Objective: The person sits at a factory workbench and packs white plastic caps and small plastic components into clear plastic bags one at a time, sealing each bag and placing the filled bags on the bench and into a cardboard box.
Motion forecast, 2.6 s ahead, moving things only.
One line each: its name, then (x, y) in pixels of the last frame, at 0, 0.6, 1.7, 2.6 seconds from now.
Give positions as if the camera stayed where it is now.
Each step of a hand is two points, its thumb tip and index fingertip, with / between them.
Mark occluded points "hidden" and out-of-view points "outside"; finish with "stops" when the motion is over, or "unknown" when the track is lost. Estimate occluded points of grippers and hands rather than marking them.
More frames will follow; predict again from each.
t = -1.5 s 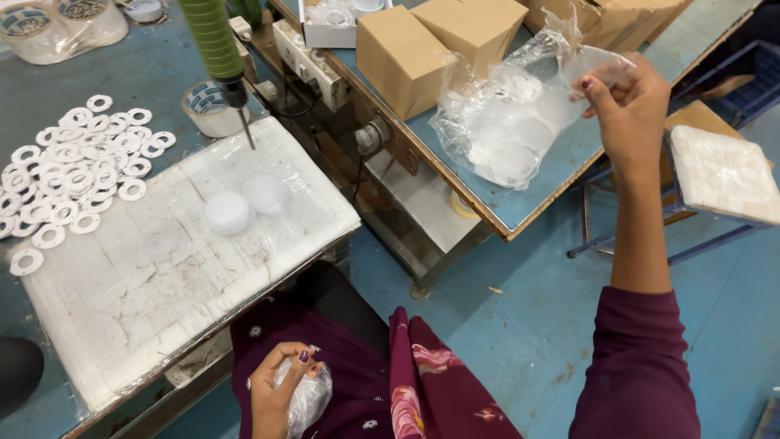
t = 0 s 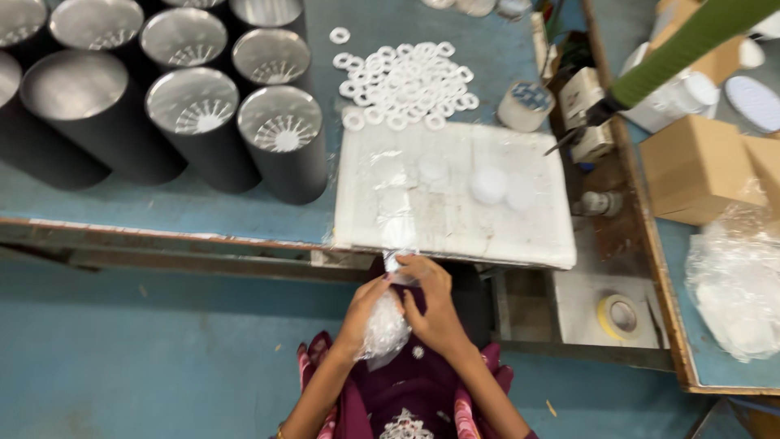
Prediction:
crumpled clear plastic bundle: (384, 327) (389, 334) (400, 355) (385, 314)
clear plastic strip of white discs: (394, 213) (406, 221) (411, 230) (496, 269)
left hand: (383, 281)/(399, 290) (396, 287)/(412, 292) (412, 311)/(419, 309) (403, 285)/(394, 250)
right hand: (407, 296)/(404, 270) (422, 301)/(419, 295) (433, 312)/(434, 304) (507, 265)/(512, 258)

